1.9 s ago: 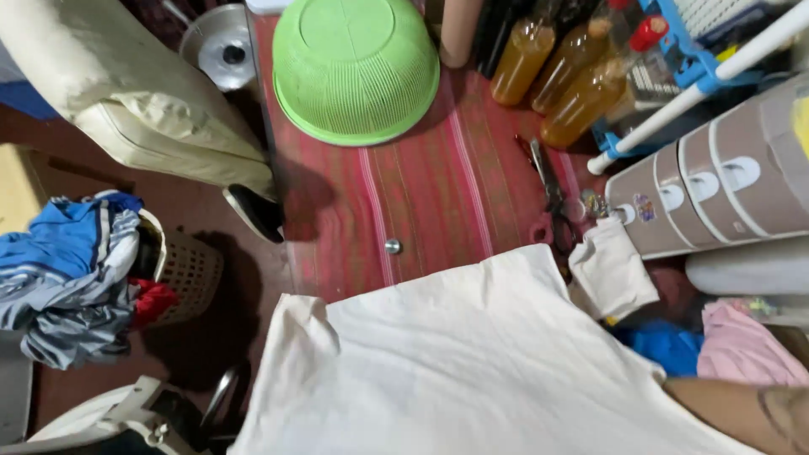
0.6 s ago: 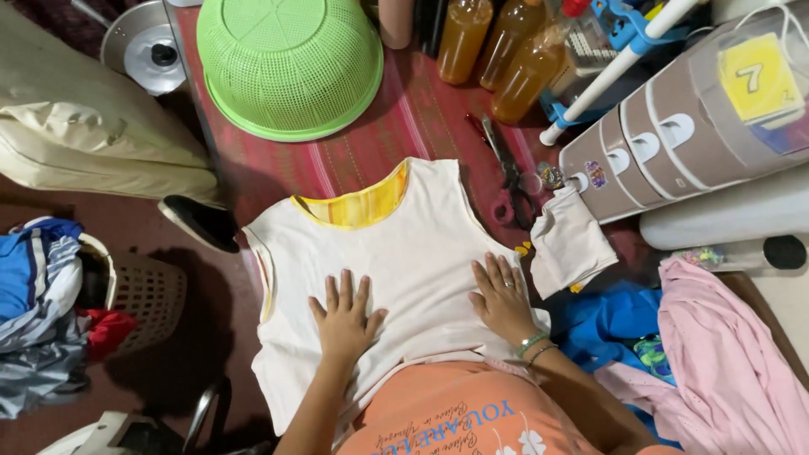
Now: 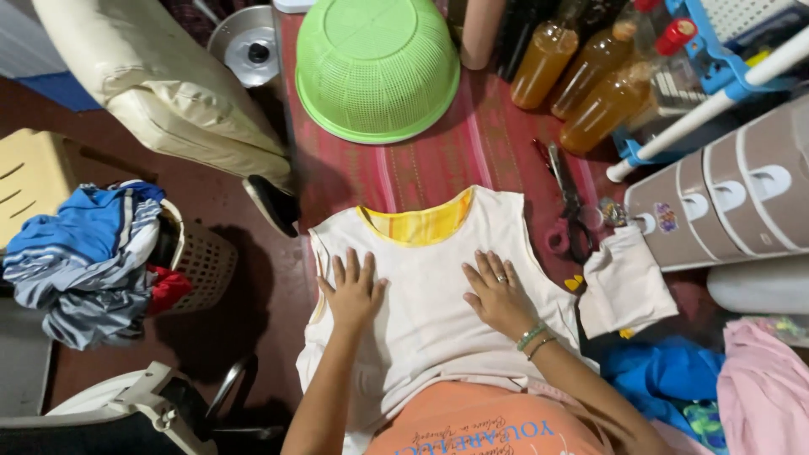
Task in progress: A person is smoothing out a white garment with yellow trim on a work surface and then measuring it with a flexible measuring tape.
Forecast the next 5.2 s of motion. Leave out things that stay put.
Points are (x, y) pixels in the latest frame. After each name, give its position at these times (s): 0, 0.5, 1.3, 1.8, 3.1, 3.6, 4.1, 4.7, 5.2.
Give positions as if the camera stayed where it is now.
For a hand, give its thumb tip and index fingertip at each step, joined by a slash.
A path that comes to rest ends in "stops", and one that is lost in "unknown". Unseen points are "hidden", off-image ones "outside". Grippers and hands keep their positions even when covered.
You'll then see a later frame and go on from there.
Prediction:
white sleeveless garment with yellow trim: (423, 310) (421, 289) (414, 289) (416, 293) (423, 281) (419, 276) (422, 276) (421, 276) (415, 279)
left hand: (383, 279)/(368, 253) (377, 230)/(361, 205) (344, 266)/(318, 248) (313, 314)/(308, 315) (314, 209)/(322, 196) (320, 205)/(324, 194) (304, 199)/(312, 193) (337, 197)/(336, 181) (342, 202)/(322, 184)
right hand: (464, 294)/(463, 264) (388, 231)/(380, 220) (326, 246)/(314, 227) (318, 235)/(310, 207) (328, 218)/(322, 204) (329, 216)/(321, 205) (330, 217)/(318, 198) (335, 236)/(333, 215) (424, 246)/(421, 217)

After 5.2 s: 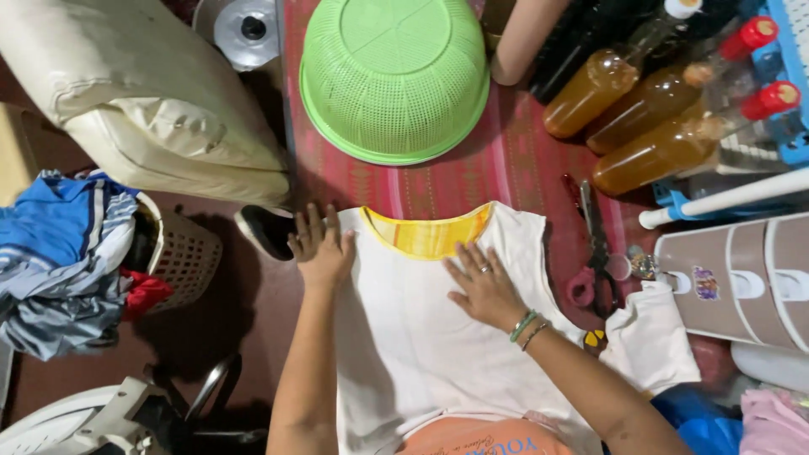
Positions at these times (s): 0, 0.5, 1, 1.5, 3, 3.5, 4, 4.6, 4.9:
white sleeveless garment with yellow trim: (432, 329) (444, 323) (447, 310) (455, 311) (461, 311) (461, 321) (462, 325) (462, 340) (470, 342)
left hand: (354, 233)/(331, 209) (428, 245)/(417, 215) (511, 211)/(501, 201) (512, 191)/(505, 182) (567, 236)/(570, 203) (546, 318)/(551, 280) (523, 360)/(516, 316) (519, 361)/(514, 319) (434, 334)/(412, 300)
right hand: (445, 294)/(443, 260) (481, 236)/(483, 209) (550, 212)/(558, 208) (557, 209)/(565, 192) (538, 305)/(538, 277) (557, 340)/(569, 309) (616, 343)/(612, 326) (618, 352)/(615, 340) (628, 362)/(624, 342)

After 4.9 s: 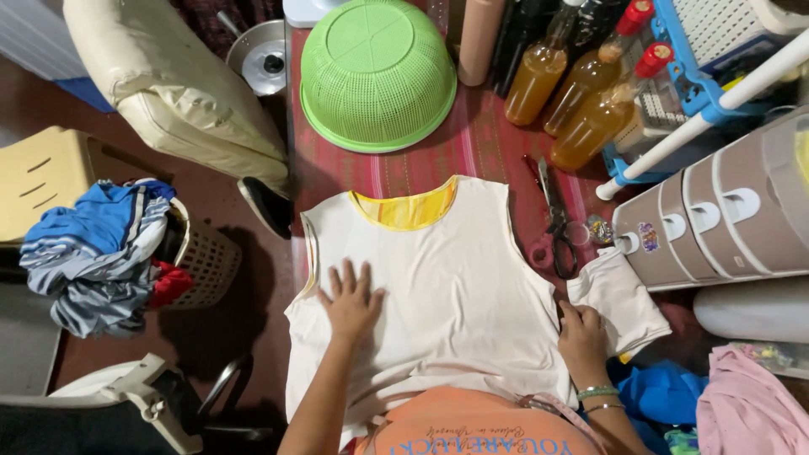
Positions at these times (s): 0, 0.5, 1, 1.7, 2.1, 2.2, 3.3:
larger yellow chalk piece: hidden hidden (549, 300) (513, 296) stops
smaller yellow chalk piece: hidden hidden hidden (541, 283) (563, 256) (573, 235) (568, 222)
left hand: (385, 288)/(368, 261) (358, 325)/(339, 297) (371, 312)/(351, 286) (355, 306)/(330, 286) (360, 312)/(336, 291) (363, 313)/(340, 288) (376, 221)/(363, 202)
right hand: (566, 318)/(561, 298) (573, 324)/(566, 323) (552, 296)/(548, 286) (531, 283)/(527, 274) (561, 254)/(557, 251) (570, 235)/(566, 231) (452, 213)/(462, 189)

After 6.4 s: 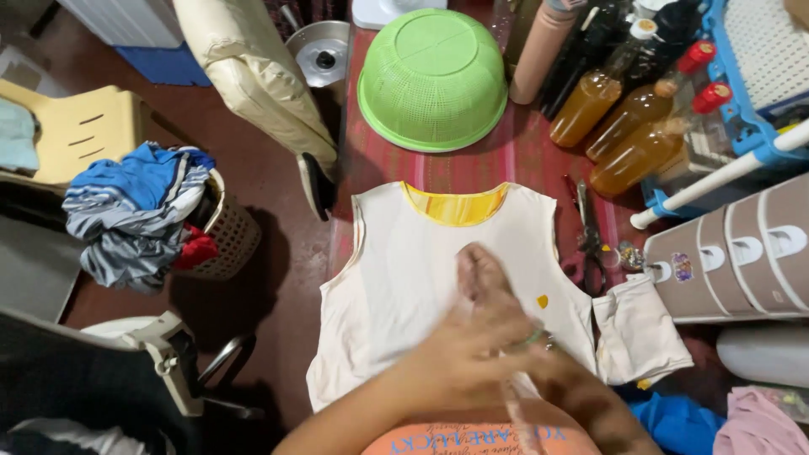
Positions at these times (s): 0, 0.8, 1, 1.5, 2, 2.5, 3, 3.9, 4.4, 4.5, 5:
pink measuring tape: (512, 385) (466, 302) (467, 309) (466, 314) (462, 314) (461, 310) (465, 301) (470, 265) stops
left hand: (491, 367)/(499, 339) (379, 309)/(382, 301) (370, 326)/(371, 309) (441, 265)/(448, 259) (399, 252)/(414, 253) (390, 231)/(389, 231) (377, 201)/(370, 196) (373, 190)/(365, 184) stops
right hand: (462, 257)/(464, 268) (784, 273)/(780, 258) unknown

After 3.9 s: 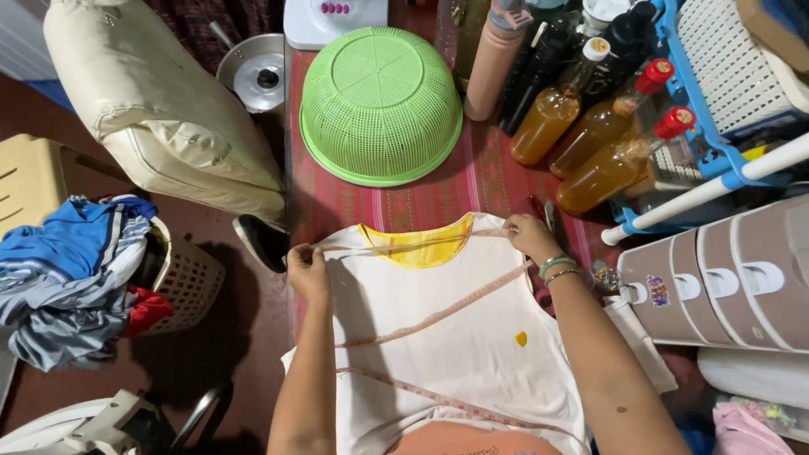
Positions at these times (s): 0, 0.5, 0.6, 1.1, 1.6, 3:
pink measuring tape: (434, 317) (433, 318) (435, 317) (436, 318) (431, 325) (446, 369)
left hand: (317, 247)/(308, 243) (317, 246)/(311, 240) (318, 248)/(312, 242) (317, 250)/(313, 243) (316, 284)/(318, 274) (377, 388)/(383, 366)
right hand: (507, 231)/(502, 227) (507, 228)/(503, 226) (505, 228)/(503, 226) (503, 227)/(503, 227) (514, 256)/(513, 254) (489, 386)/(475, 368)

